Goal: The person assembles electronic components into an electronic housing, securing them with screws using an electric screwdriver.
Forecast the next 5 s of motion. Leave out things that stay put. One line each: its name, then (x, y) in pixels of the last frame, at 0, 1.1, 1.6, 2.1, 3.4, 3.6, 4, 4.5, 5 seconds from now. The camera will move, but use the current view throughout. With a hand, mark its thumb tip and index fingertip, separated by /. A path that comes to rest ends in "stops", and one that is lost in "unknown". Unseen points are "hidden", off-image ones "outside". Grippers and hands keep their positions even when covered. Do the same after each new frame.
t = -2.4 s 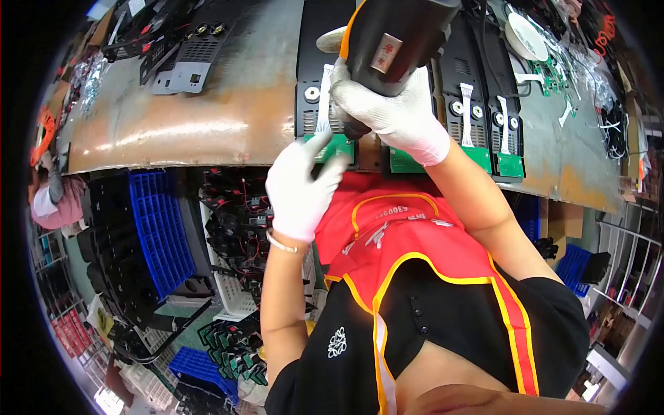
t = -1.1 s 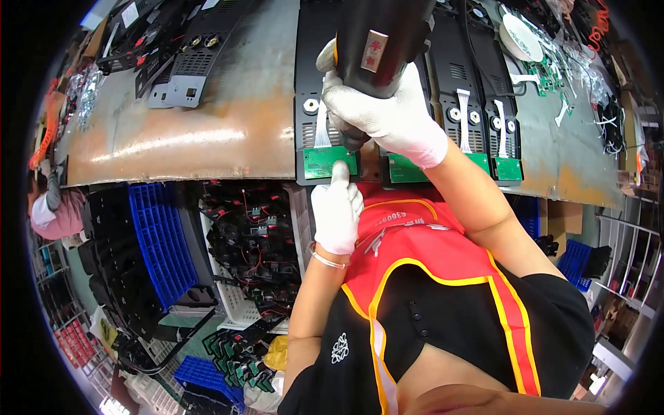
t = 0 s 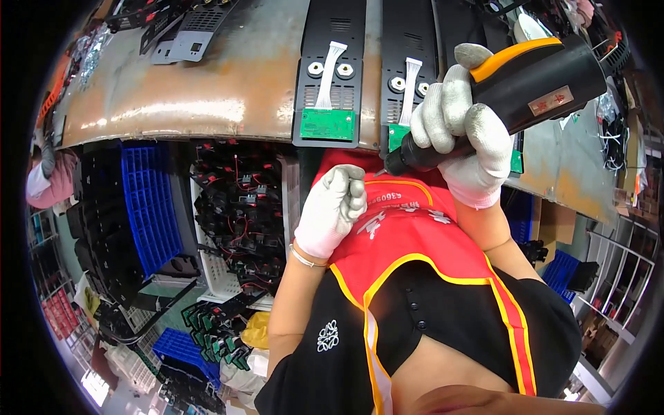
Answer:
black and orange electric screwdriver: (508, 95) (488, 93) (489, 103) (473, 23) (337, 2) (333, 3) (313, 8) (297, 16) (526, 35)
long black panel with fan and green circuit board: (332, 57) (332, 57) (332, 57) (332, 57) (309, 82) (310, 83) (313, 88) (329, 90) (336, 20)
small metal screw: hidden (360, 176) (353, 171) (329, 110) (298, 110) (296, 111) hidden hidden hidden
left hand: (341, 173)/(358, 176) (348, 172)/(360, 173) (341, 168)/(356, 167) (278, 152)/(298, 154) (305, 130)/(304, 149) (304, 130)/(305, 148) (306, 129)/(307, 148) (308, 131)/(308, 150) (274, 141)/(283, 154)
right hand: (473, 113)/(450, 38) (439, 112)/(421, 41) (419, 126)/(416, 50) (425, 32)/outside (284, 31)/(286, 0) (282, 33)/(280, 1) (266, 49)/(264, 22) (253, 67)/(262, 44) (498, 27)/(494, 1)

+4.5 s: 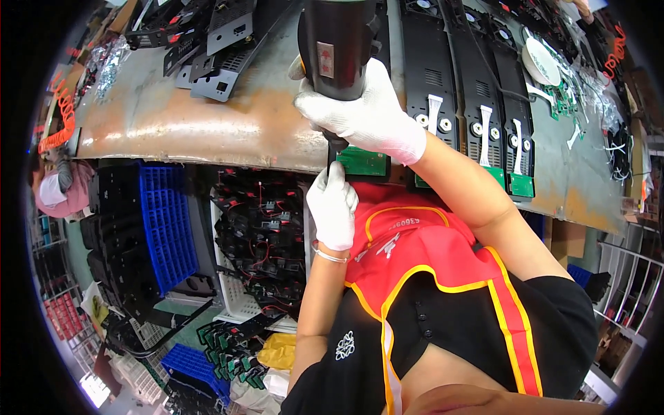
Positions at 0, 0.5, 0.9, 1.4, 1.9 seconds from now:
black and orange electric screwdriver: (336, 57) (531, 72) (633, 165) (550, 149) (558, 148)
long black panel with fan and green circuit board: (358, 124) (355, 57) stops
left hand: (338, 164)/(338, 182) (304, 171)/(313, 185) (327, 171)/(343, 187) (514, 34)/(517, 56) (531, 5)/(519, 30)
right hand: (297, 106)/(302, 82) (514, 69)/(509, 39) (622, 166)/(632, 173) (543, 148)/(557, 142) (559, 143)/(562, 138)

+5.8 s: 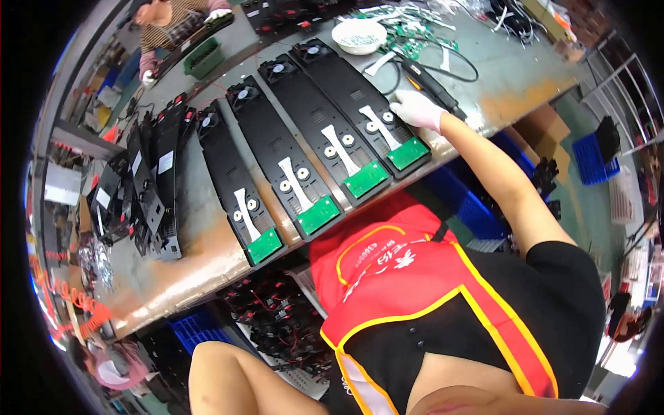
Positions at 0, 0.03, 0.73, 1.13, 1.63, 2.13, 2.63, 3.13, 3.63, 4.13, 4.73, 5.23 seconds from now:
long black panel with fan and green circuit board: (232, 178) (232, 178) (232, 178) (232, 178) (232, 178) (232, 178) (232, 178) (232, 178) (232, 178) (221, 180) (207, 182) hidden
long black panel with fan and green circuit board: (278, 150) (278, 150) (278, 150) (278, 150) (275, 154) (280, 147) (266, 145) (292, 129) (314, 154) (220, 179) (215, 177) hidden
long black panel with fan and green circuit board: (320, 120) (320, 120) (320, 120) (320, 120) (320, 120) (323, 121) (316, 124) (331, 114) (331, 147) (230, 171) (225, 171) hidden
long black panel with fan and green circuit board: (356, 99) (355, 98) (330, 98) (308, 120) (308, 115) (321, 115) (313, 117) (302, 130) (328, 147) (224, 174) (221, 173) (314, 58)
right hand: (388, 103)/(396, 101) (390, 104)/(397, 103) (366, 104)/(369, 101) (342, 115)/(345, 114) (332, 130)/(348, 112) (346, 125)/(345, 131) (345, 134)/(340, 125) (347, 149)/(343, 128) (361, 180)/(364, 136) (244, 192)/(251, 160) (244, 216)/(255, 165) (374, 222)/(437, 121)

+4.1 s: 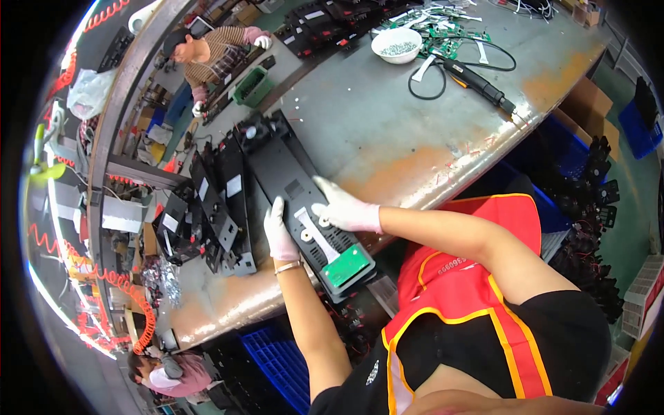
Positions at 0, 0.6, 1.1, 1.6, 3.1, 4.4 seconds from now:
long black panel with fan and green circuit board: (289, 199) (277, 202) hidden hidden (561, 296) hidden
long black panel with fan and green circuit board: (288, 199) (286, 197) hidden hidden (565, 300) hidden
long black panel with fan and green circuit board: (299, 191) (291, 191) hidden hidden (563, 301) hidden
long black panel with fan and green circuit board: (293, 194) (291, 193) (390, 84) (632, 290) (567, 305) (568, 297)
left hand: (278, 199)/(286, 197) (279, 211)/(298, 198) (345, 145)/(313, 112) (628, 289)/(638, 267) (576, 301)/(572, 306) (575, 278)/(585, 292)
right hand: (314, 209)/(318, 178) (316, 231)/(322, 183) (442, 225)/(486, 122) (589, 303)/(604, 326) (562, 317)/(561, 312) (559, 297)/(561, 293)

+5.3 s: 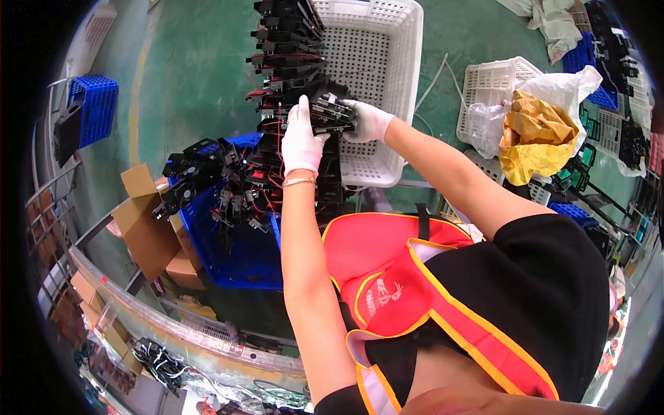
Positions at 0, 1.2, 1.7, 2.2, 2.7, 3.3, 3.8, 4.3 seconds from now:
long black panel with fan and green circuit board: hidden hidden hidden hidden (368, 116) (398, 118) hidden hidden
long black panel with fan and green circuit board: hidden hidden hidden hidden (379, 113) (424, 116) hidden hidden
long black panel with fan and green circuit board: hidden hidden hidden hidden (390, 107) (453, 112) hidden hidden
long black panel with fan and green circuit board: (332, 111) (340, 121) (346, 118) (370, 109) (395, 100) (459, 106) (516, 59) (410, 105)
left hand: (325, 136)/(304, 96) (306, 133)/(305, 115) (307, 127)/(304, 111) (311, 127)/(305, 106) (333, 122)/(333, 123) (393, 123)/(410, 97) (447, 153)/(367, 99) (355, 84)/(345, 59)
right hand: (342, 102)/(338, 113) (349, 111)/(346, 119) (350, 109)/(345, 117) (377, 105)/(366, 111) (408, 125)/(394, 116) (494, 199)/(490, 140) (461, 166)/(461, 96) (393, 77)/(373, 69)

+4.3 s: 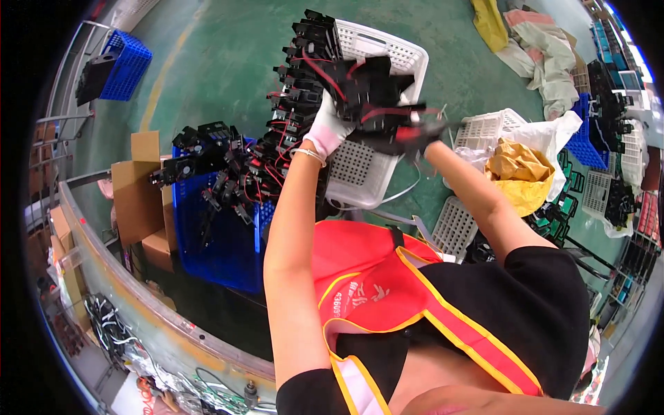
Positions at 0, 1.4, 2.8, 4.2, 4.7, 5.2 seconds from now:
long black panel with fan and green circuit board: (399, 130) (333, 123) (344, 128) (340, 122) (326, 117) hidden
left hand: (356, 99)/(353, 78) (355, 164)/(359, 143) (338, 140)/(350, 123) (317, 140)/(322, 132) (257, 244)/(254, 234) (293, 332)/(288, 325)
right hand: (389, 103)/(374, 95) (351, 139)/(346, 122) (346, 149)/(340, 129) (356, 126)/(346, 115) (348, 124)/(341, 111) (345, 143)/(344, 130)

